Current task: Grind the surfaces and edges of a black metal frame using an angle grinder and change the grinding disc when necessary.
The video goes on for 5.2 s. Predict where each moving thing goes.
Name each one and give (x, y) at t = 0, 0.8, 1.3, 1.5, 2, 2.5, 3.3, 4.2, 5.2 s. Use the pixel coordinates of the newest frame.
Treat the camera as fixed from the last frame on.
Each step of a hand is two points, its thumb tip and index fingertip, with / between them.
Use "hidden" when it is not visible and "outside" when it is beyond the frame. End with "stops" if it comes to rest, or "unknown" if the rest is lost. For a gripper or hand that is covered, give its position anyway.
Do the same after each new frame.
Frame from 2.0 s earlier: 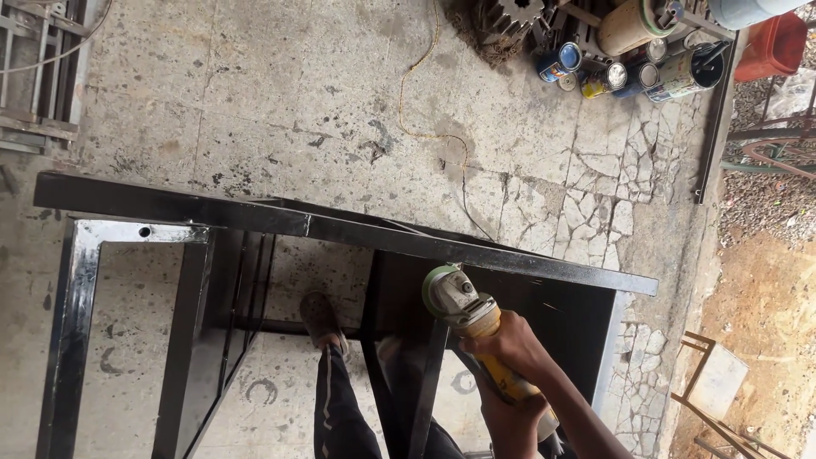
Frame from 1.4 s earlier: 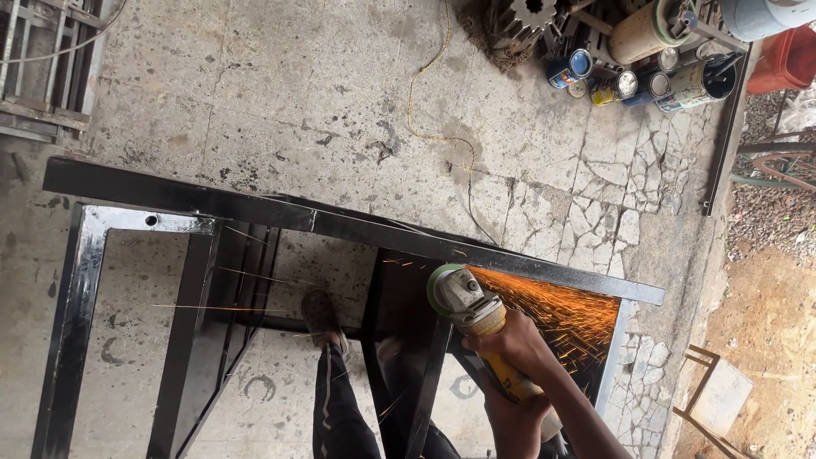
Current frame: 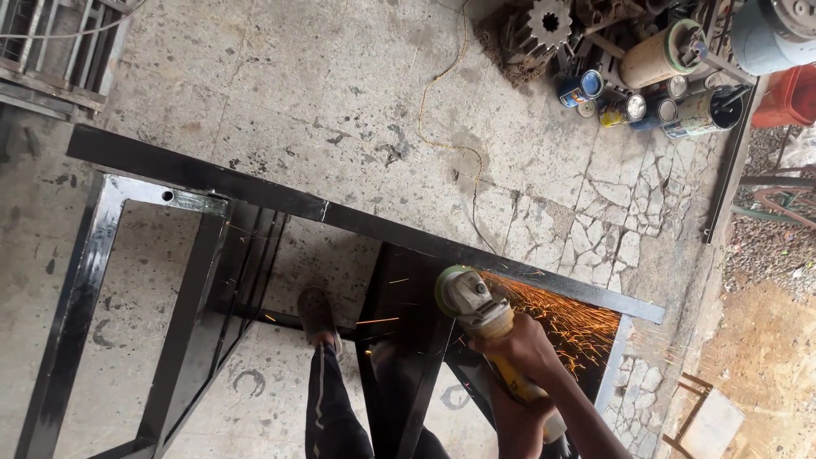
yellow angle grinder: (497, 334) (491, 332) (494, 332) (486, 329) (513, 284) (516, 281) (512, 286) (501, 285) (504, 288)
left hand: (557, 398)/(500, 355) (557, 387)/(507, 355) (559, 393)/(505, 349) (554, 388)/(502, 349) (576, 345)/(522, 306) (578, 335)/(523, 296) (573, 342)/(520, 302) (565, 341)/(515, 303) (563, 345)/(514, 304)
right hand: (473, 347)/(483, 336) (465, 346)/(478, 327) (468, 349)/(483, 328) (463, 348)/(476, 327) (485, 307)/(498, 287) (490, 295)/(503, 283) (487, 300)/(500, 288) stops

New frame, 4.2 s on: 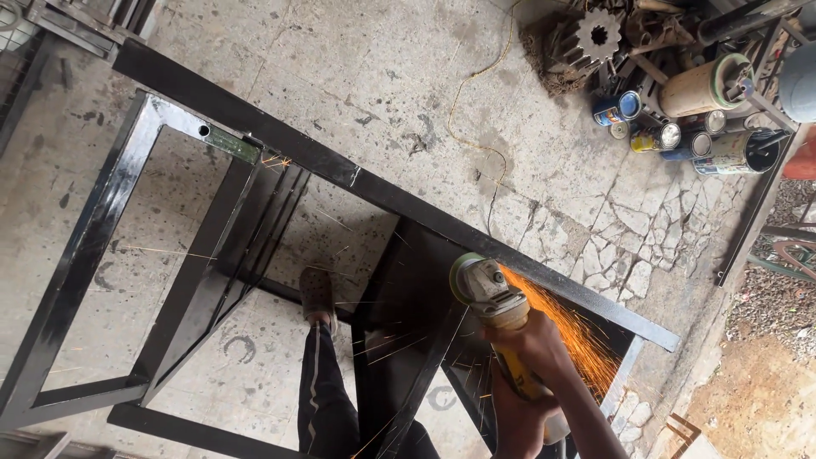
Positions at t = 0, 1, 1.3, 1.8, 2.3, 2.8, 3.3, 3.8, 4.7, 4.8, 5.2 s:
yellow angle grinder: (509, 325) (511, 328) (514, 329) (515, 328) (557, 301) (539, 314) (529, 315) (521, 313) (508, 310) (509, 310) (506, 304)
left hand: (565, 405)/(518, 345) (561, 409)/(516, 347) (561, 412)/(520, 345) (557, 416)/(521, 348) (589, 382)/(554, 328) (579, 395)/(538, 336) (562, 392)/(528, 340) (551, 388)/(525, 337) (543, 373)/(527, 345) stops
right hand: (486, 338)/(496, 329) (486, 333)/(498, 325) (491, 333)/(501, 326) (493, 334)/(503, 328) (534, 296)/(542, 292) (524, 313)/(525, 311) (506, 315)/(514, 312) (499, 311)/(509, 307) (490, 308)/(493, 298) stops

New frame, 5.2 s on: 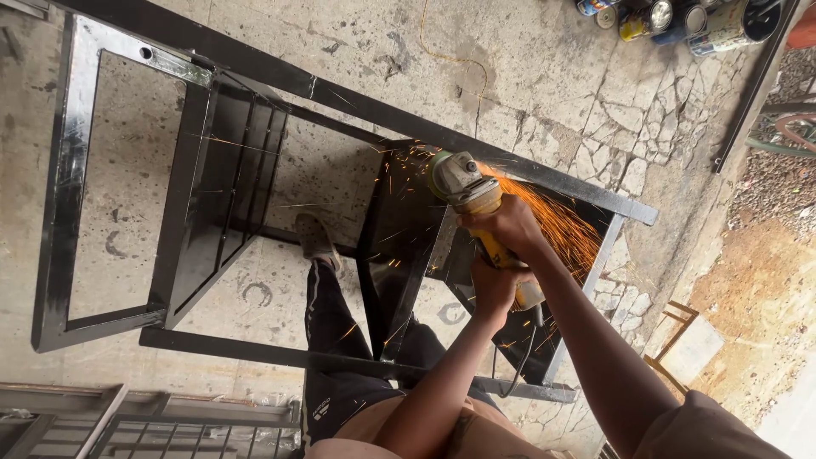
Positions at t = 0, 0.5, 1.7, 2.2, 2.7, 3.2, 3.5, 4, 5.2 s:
yellow angle grinder: (486, 219) (486, 219) (482, 222) (479, 223) (481, 228) (479, 233) (477, 230) (481, 228) (470, 231)
left hand: (535, 276)/(515, 252) (536, 274)/(516, 253) (531, 276)/(510, 246) (528, 278)/(508, 253) (519, 290)/(508, 264) (513, 295)/(502, 265) (510, 297)/(503, 271) (511, 296)/(503, 265) (501, 301)/(482, 261)
right hand: (463, 225)/(471, 214) (463, 224)/(474, 214) (457, 224)/(468, 217) (455, 228)/(466, 221) (456, 229)/(469, 226) (452, 229)/(467, 229) (452, 228)/(467, 229) (458, 221)/(470, 223) (444, 228)/(459, 229)

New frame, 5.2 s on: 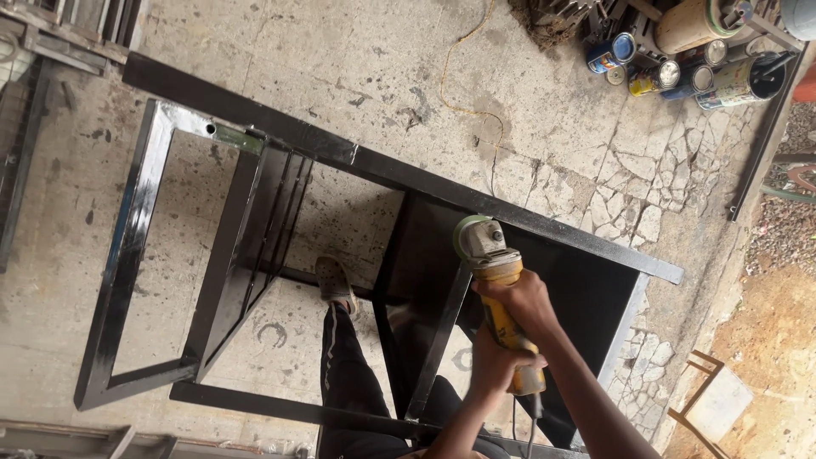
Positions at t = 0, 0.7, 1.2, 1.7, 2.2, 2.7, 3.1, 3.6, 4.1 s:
yellow angle grinder: (502, 293) (466, 271) (464, 267) (463, 259) (462, 259) (461, 259) (461, 259) (460, 259) (468, 259)
left hand: (538, 365)/(516, 322) (499, 336)/(488, 306) (503, 327)/(491, 301) (505, 316)/(495, 294) (506, 313)/(494, 290) (507, 312)/(498, 292) (507, 308)/(499, 290) (507, 310)/(493, 287) (509, 316)/(494, 287)
right hand: (476, 291)/(490, 290) (441, 266)/(457, 264) (442, 263)/(456, 258) (435, 262)/(451, 247) (437, 261)/(452, 249) (436, 262)/(451, 251) (437, 262)/(451, 251) (437, 261)/(450, 248) (445, 259)/(456, 250)

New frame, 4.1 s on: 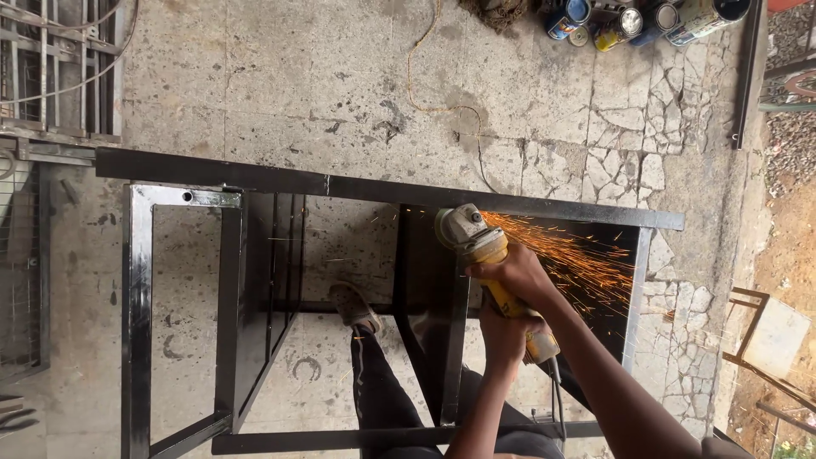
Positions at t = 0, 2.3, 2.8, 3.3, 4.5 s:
yellow angle grinder: (495, 270) hidden hidden hidden outside
black power cord: (560, 405) (805, 323) (754, 185) outside (337, 28)
left hand: (544, 324)/(525, 296) (797, 338)/(780, 297) (736, 162)/(733, 159) outside outside

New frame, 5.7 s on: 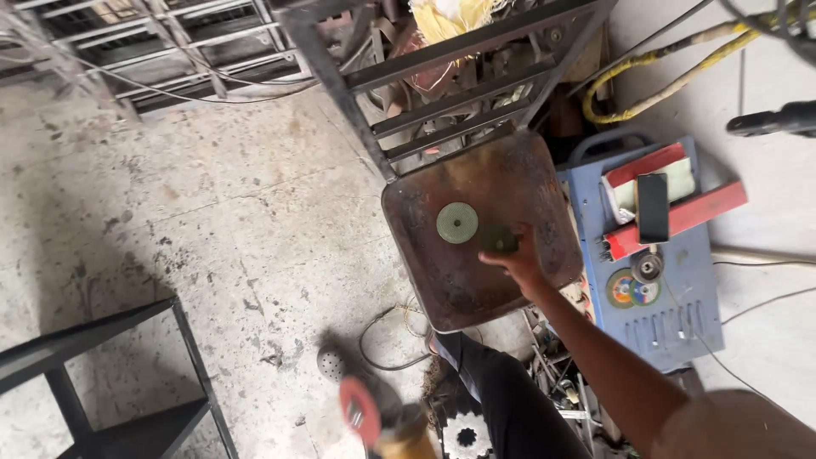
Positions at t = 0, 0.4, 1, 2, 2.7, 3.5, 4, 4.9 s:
yellow angle grinder: hidden (453, 429) outside outside outside outside outside outside
green grinding disc: (498, 241) (488, 268) stops
right hand: (485, 252)/(514, 225) (520, 341)/(485, 312) outside outside outside outside outside outside

